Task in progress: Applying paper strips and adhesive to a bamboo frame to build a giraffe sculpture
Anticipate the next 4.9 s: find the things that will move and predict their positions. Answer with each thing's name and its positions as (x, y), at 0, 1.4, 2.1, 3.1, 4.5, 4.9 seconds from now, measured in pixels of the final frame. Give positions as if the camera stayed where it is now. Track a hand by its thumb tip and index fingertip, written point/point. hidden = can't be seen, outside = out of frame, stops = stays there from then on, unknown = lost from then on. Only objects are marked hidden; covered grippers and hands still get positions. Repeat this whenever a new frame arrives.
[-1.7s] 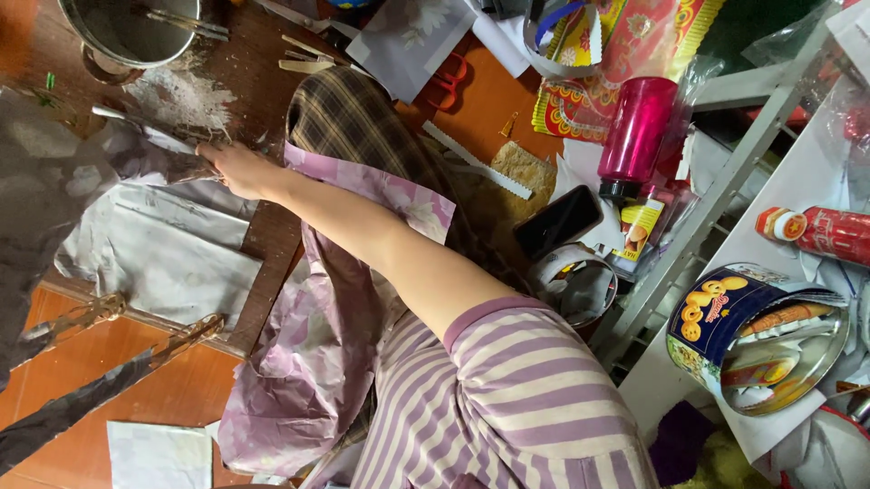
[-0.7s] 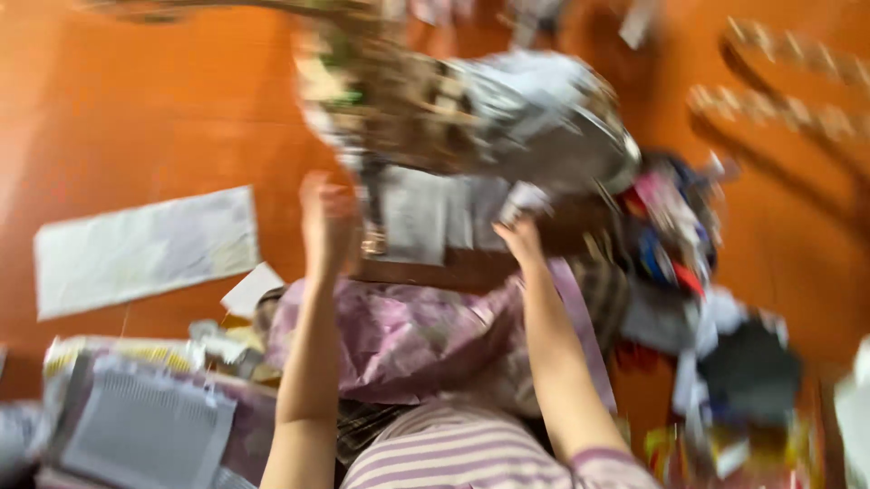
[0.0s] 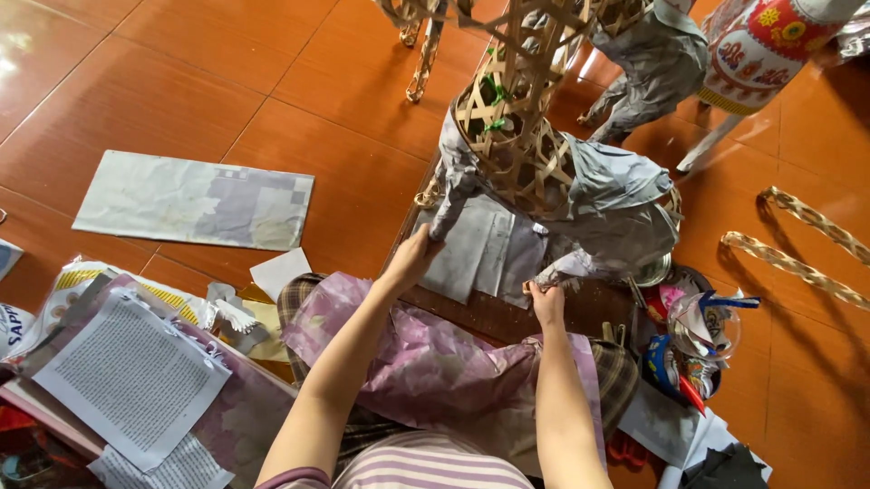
bamboo giraffe partly covered in grey paper: (557, 170) (519, 203) (504, 162) (554, 163) (553, 150) (570, 129)
left hand: (448, 243)/(433, 238) (455, 250)/(446, 242) (474, 272)/(486, 273) (458, 264)/(452, 232) (465, 231)/(466, 186) (472, 240)/(465, 183)
right hand: (524, 283)/(536, 275) (529, 292)/(548, 289) (464, 282)/(487, 249) (519, 277)/(536, 251) (532, 249)/(552, 224) (555, 247)/(601, 206)

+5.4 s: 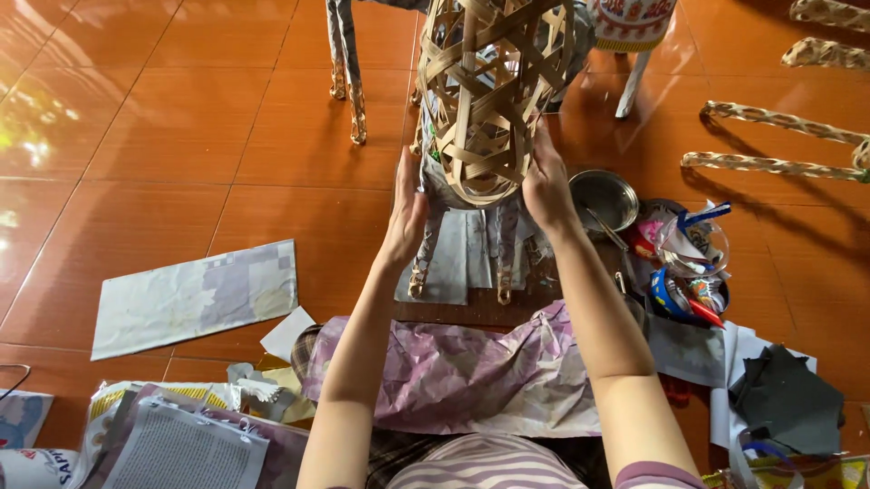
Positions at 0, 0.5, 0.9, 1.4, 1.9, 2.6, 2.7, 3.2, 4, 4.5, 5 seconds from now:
bamboo giraffe partly covered in grey paper: (483, 109) (475, 110) (466, 118) (464, 128) (471, 129) (407, 58) (347, 46) (157, 84) (70, 156) (118, 160) (118, 160)
left hand: (428, 195)/(409, 149) (431, 167)/(422, 130) (418, 168)/(399, 129) (432, 242)/(422, 214) (437, 238)/(423, 214) (382, 223)/(367, 207) (343, 212)/(329, 206) (399, 262)/(399, 269) (378, 248)/(384, 256) (401, 261)/(401, 267) (402, 281)/(396, 286)
right hand: (518, 137)/(520, 106) (483, 162)/(491, 127) (499, 142)/(502, 106) unknown

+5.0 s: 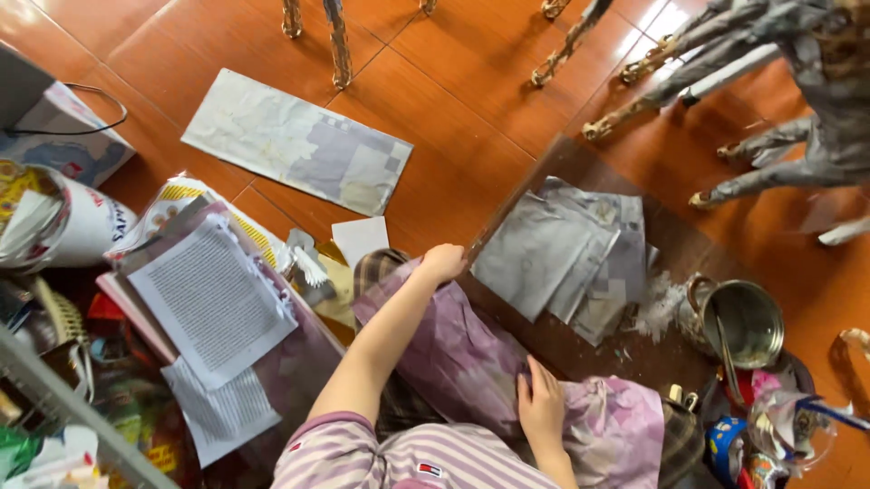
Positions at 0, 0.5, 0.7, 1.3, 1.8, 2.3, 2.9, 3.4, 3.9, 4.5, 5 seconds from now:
bare woven bamboo giraffe frame: (856, 342) (856, 342) (856, 342) (856, 342) (856, 342) (856, 342) (856, 342) outside outside outside outside
left hand: (464, 264)/(456, 263) (524, 369)/(519, 361) (516, 367)/(509, 360) (525, 371)/(509, 362) (554, 343)/(562, 328) (522, 383)/(536, 341) (522, 367)/(533, 334) (522, 367)/(532, 337) (522, 354)/(534, 326) stops
right hand: (520, 380)/(528, 360) (479, 414)/(495, 382) (475, 430)/(492, 391) (521, 421)/(523, 394) (635, 365)/(638, 351) (738, 458)/(736, 446) outside unknown

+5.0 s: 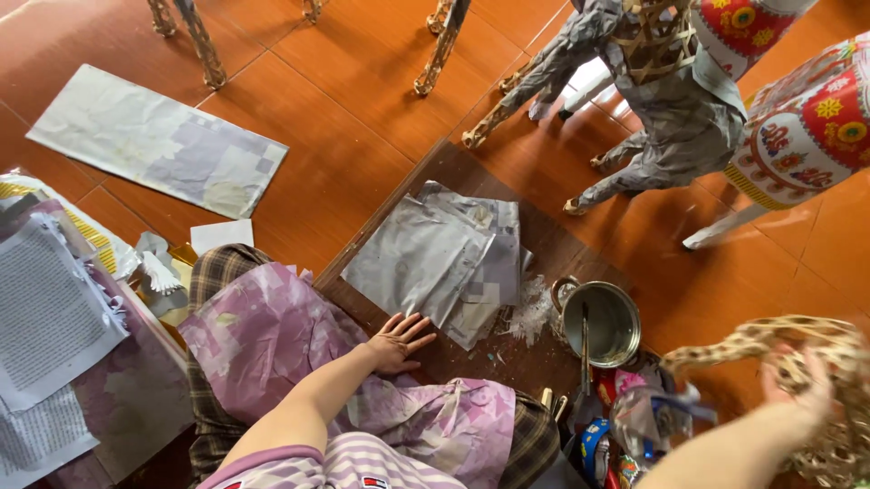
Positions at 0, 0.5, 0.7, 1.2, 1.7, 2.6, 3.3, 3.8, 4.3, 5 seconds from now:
bare woven bamboo giraffe frame: (826, 380) (797, 326) (782, 299) (616, 186) (398, 133) (346, 165) (308, 151) (286, 139) (291, 135) (303, 148)
left hand: (417, 364)/(433, 334) (443, 362)/(450, 337) (466, 336)/(463, 323) (381, 370)/(403, 306) (454, 371)/(465, 333) (407, 290)/(395, 270) (402, 280)/(400, 276) (357, 251)/(360, 242) (284, 254)/(277, 242) (432, 392)/(432, 381)

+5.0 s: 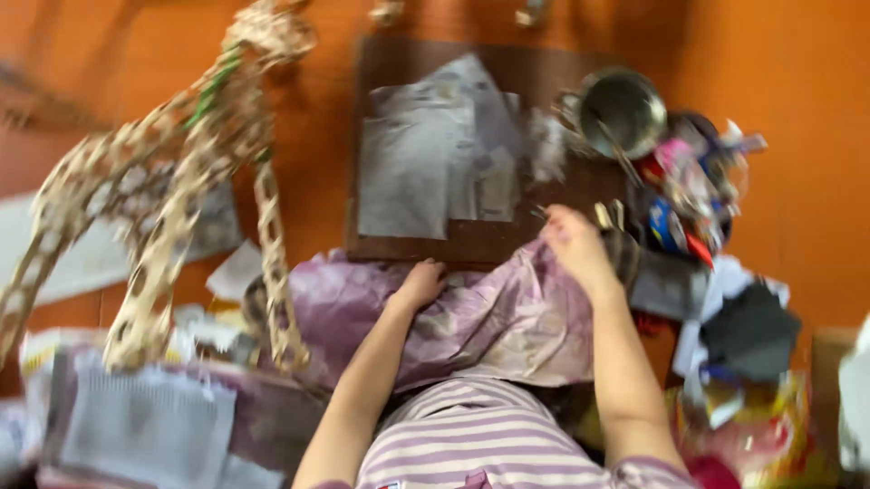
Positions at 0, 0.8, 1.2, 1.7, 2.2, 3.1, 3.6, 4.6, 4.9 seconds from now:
bare woven bamboo giraffe frame: (156, 183) (156, 183) (156, 183) (156, 183) (120, 151) (110, 187) stops
small dark blade: hidden hidden (619, 196) (484, 181) (478, 182) (489, 172) (490, 167) (489, 179) (486, 181)
left hand: (449, 280)/(445, 271) (448, 262)/(445, 248) (429, 254)/(428, 239) (320, 321)/(318, 317) (260, 347)/(229, 334) (258, 366)/(257, 370) (237, 363)/(210, 364) (229, 363)/(209, 353) (241, 357)/(239, 357)
right hand: (545, 233)/(548, 211) (617, 285)/(628, 277) (616, 205)/(619, 196) (485, 182)/(481, 172) (481, 190)/(477, 177) (489, 183)/(487, 170) (489, 178)/(487, 166) (490, 186)/(486, 173) (488, 191)/(485, 178)

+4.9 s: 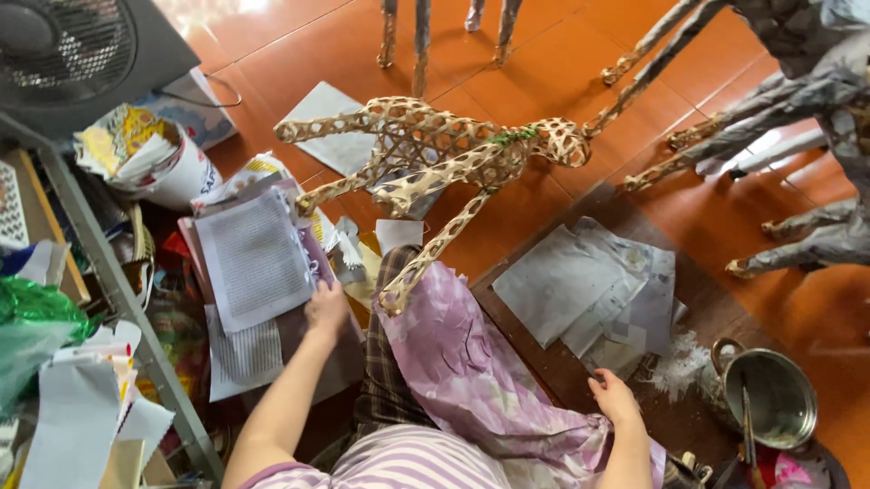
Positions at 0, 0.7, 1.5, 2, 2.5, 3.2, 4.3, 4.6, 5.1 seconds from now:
left hand: (338, 292)/(335, 291) (339, 314)/(335, 296) (337, 336)/(332, 310) (333, 339)/(329, 328) (336, 334)/(332, 336) (350, 334)/(344, 341) (358, 331)/(343, 339) (354, 331)/(344, 340) (358, 337)/(343, 340)

